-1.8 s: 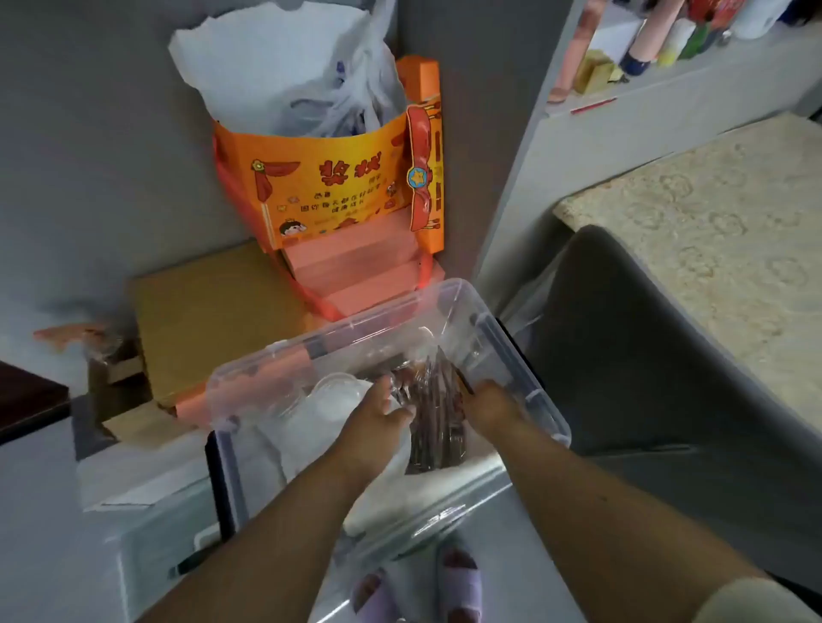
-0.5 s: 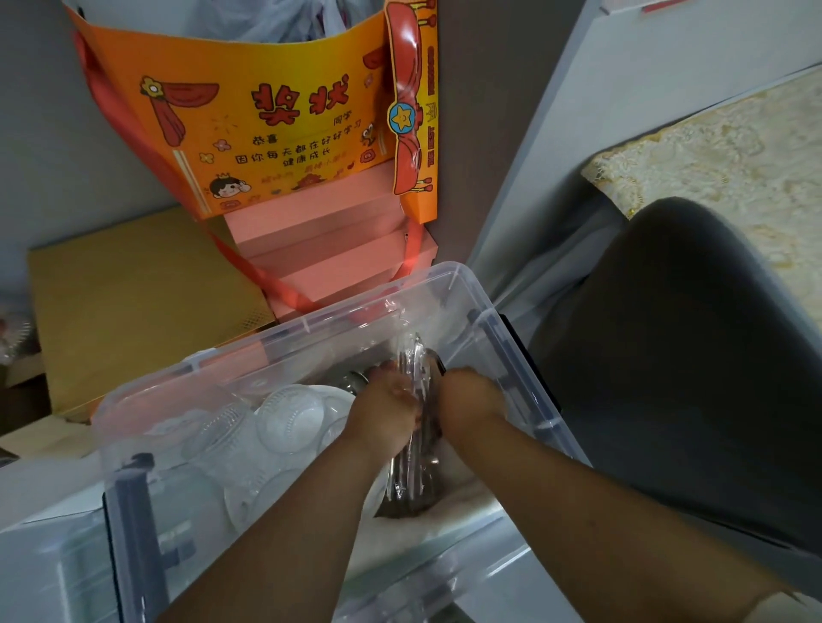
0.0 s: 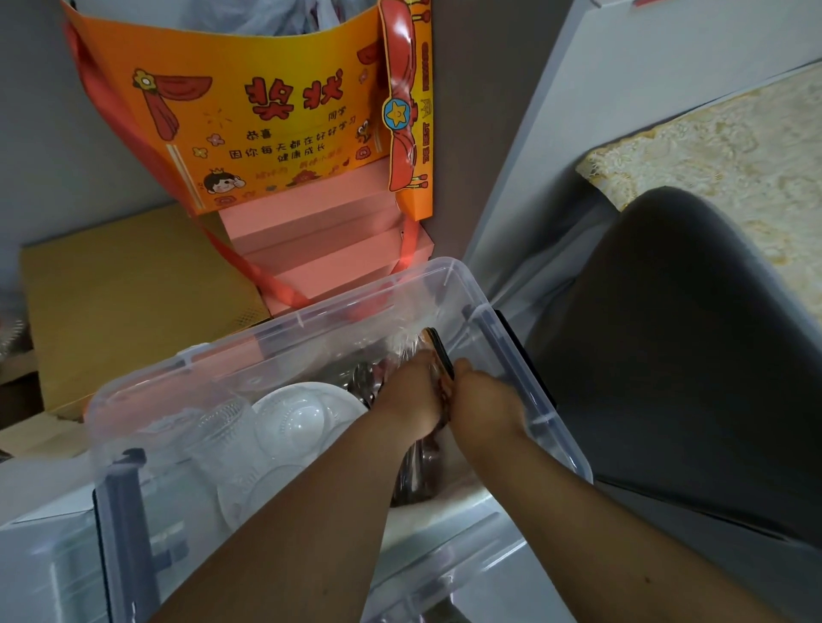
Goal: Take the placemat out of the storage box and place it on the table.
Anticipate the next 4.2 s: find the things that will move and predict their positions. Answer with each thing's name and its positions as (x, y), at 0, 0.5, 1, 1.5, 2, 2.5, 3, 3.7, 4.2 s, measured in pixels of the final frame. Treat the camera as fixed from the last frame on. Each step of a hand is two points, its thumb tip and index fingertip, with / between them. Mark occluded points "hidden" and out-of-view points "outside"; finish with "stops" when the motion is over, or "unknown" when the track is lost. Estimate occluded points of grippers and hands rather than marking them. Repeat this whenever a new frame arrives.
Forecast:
orange-rimmed round placemat: (437, 357) (450, 363) (435, 356) (640, 260) outside outside outside outside outside
left hand: (440, 377)/(451, 378) (438, 349)/(437, 329) (442, 304)/(459, 300) (692, 173)/(620, 193) outside outside outside outside outside
right hand: (463, 390)/(461, 375) (472, 389)/(483, 372) (475, 329)/(494, 302) outside outside outside outside outside outside

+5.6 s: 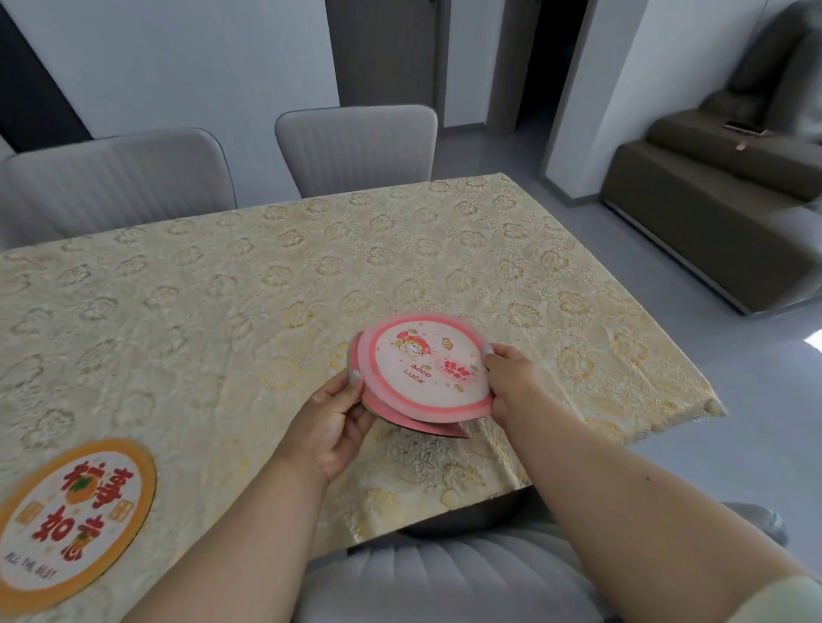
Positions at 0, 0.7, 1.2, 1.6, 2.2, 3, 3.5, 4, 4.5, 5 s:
light pink 'Good Luck' placemat: (428, 366) (449, 414) stops
coral red cartoon placemat: (398, 414) (363, 345) (439, 360) (551, 324) (753, 278) (659, 178) (560, 148) (446, 153) (377, 191) (386, 214)
green-rimmed round placemat: hidden hidden hidden hidden hidden (653, 221) (562, 173) (461, 197) (408, 216) (395, 212)
left hand: (365, 376)/(377, 366) (328, 336)/(343, 329) (380, 360)/(384, 346) (487, 329)/(486, 303) (681, 290)/(673, 265) (630, 209)/(633, 202) (558, 172)/(543, 162) (469, 207)/(448, 206) (422, 226)/(405, 227) (410, 220)/(395, 222)
right hand: (484, 354)/(480, 350) (500, 377)/(513, 384) (491, 345)/(491, 330) (595, 307)/(594, 289) (783, 265)/(784, 240) (678, 161)/(681, 161) (565, 129)/(568, 125) (466, 153)/(466, 141) (397, 175)/(387, 170) (398, 192)/(397, 198)

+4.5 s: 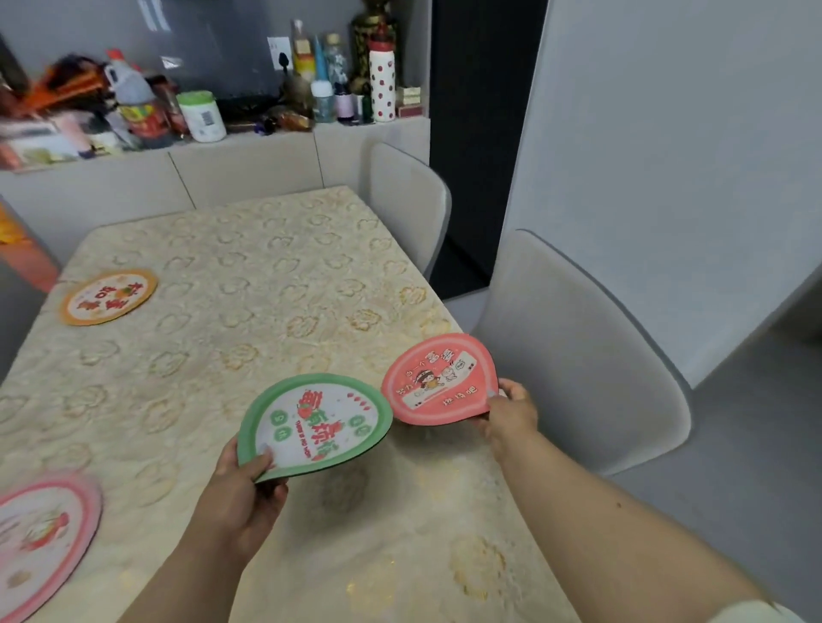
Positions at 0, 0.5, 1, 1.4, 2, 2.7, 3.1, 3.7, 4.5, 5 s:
coral red cartoon placemat: (439, 379) (424, 412) (392, 420) stops
green-rimmed round placemat: (315, 424) (352, 401) (372, 382) (434, 372) (557, 348) (548, 255) (462, 209) (383, 192) (366, 208) (390, 189)
left hand: (276, 448)/(267, 420) (313, 431)/(301, 408) (334, 406)/(320, 384) (397, 395)/(373, 374) (507, 392)/(475, 370) (484, 299)/(458, 290) (415, 252)/(396, 245) (371, 230)/(351, 225) (357, 246)/(344, 255) (381, 262)/(387, 260)
right hand: (487, 398)/(491, 380) (476, 414)/(466, 417) (416, 350)/(416, 368) (465, 336)/(470, 329) (576, 302)/(580, 307) (539, 247)/(529, 243) (458, 199)/(448, 201) (374, 191)/(365, 189) (346, 218)/(344, 222) (351, 246)/(357, 242)

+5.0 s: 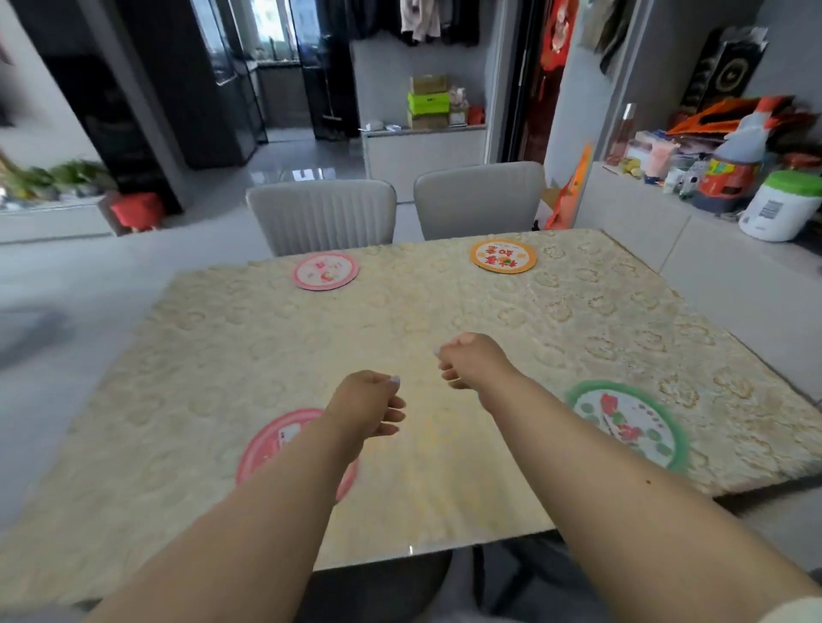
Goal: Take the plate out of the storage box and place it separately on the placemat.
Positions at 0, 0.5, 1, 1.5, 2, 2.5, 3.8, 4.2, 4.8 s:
left hand: (395, 380)/(400, 388) outside outside outside outside (136, 173)/(142, 180) (399, 140)/(397, 137) (457, 147)/(453, 146) (484, 183)/(499, 182)
right hand: (437, 354)/(441, 359) (24, 465)/(32, 461) outside outside (33, 240)/(30, 237) (167, 175)/(168, 177) (414, 151)/(410, 150) (464, 162)/(461, 158) (492, 196)/(489, 190)

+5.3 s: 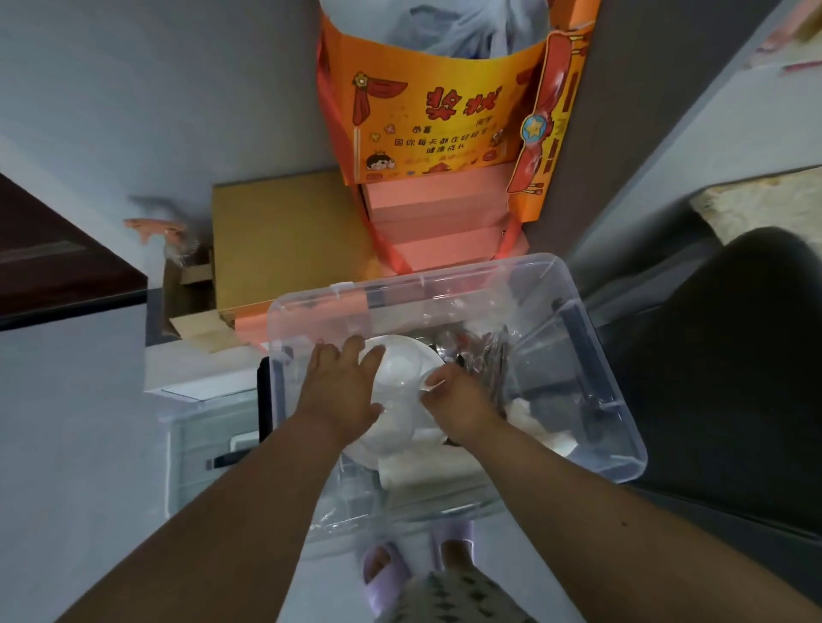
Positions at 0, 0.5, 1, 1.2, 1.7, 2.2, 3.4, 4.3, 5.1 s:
bunch of clear glass cups: (385, 392) (380, 395) (392, 391) (393, 391) (383, 398) (381, 402) (370, 398) (367, 395) (354, 384)
stack of white gold-rimmed plates: (392, 405) (392, 405) (392, 405) (392, 405) (392, 405) (392, 405) (392, 405) (390, 408) (413, 397)
left hand: (384, 401)/(380, 338) (377, 407)/(424, 357) (397, 403)/(422, 387) (390, 405)/(413, 389) (359, 452)/(391, 422) (366, 447)/(392, 416) (362, 432)/(383, 404) (362, 428)/(383, 400) (356, 417)/(377, 388)
right hand: (422, 396)/(422, 392) (417, 400)/(403, 396) (447, 391)/(447, 375) (483, 371)/(478, 368) (427, 377)/(431, 377) (423, 362)/(435, 353) (433, 380)/(439, 379) (400, 388)/(413, 384) (458, 398)/(438, 369)

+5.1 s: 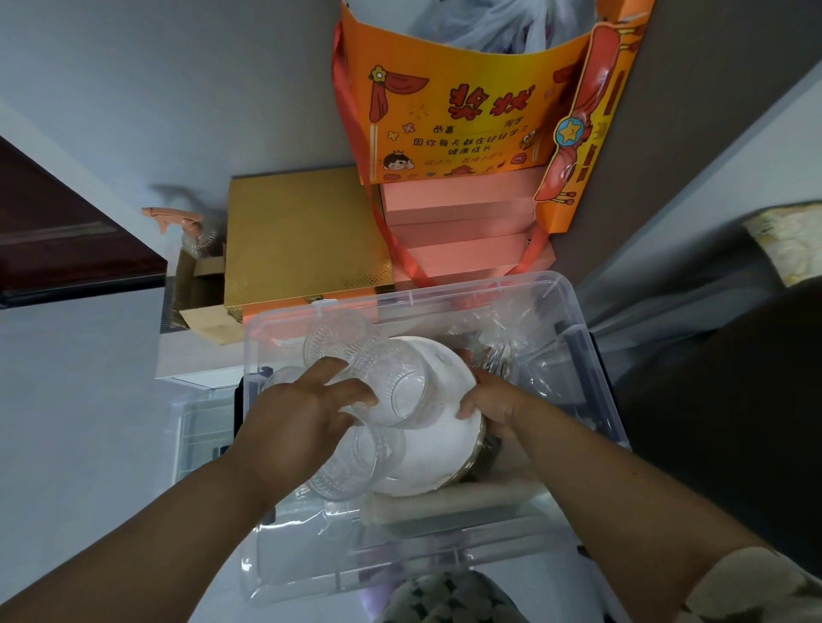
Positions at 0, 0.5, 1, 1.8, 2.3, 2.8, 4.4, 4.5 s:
bunch of clear glass cups: (349, 401) (352, 383) (357, 380) (374, 405) (379, 415) (383, 419) hidden outside
stack of white gold-rimmed plates: (414, 416) (487, 421) (532, 451) (563, 460) (539, 466) (543, 471) hidden hidden
left hand: (347, 437)/(371, 409) (356, 391)/(373, 374) (356, 384)/(368, 359) (384, 418)/(400, 395) (392, 424)/(400, 412) (398, 424)/(399, 411) unknown
right hand: (461, 421)/(445, 385) (537, 452)/(543, 426) (586, 481)/(584, 447) (601, 499)/(581, 453) (598, 518)/(565, 450) (601, 522)/(568, 446) unknown

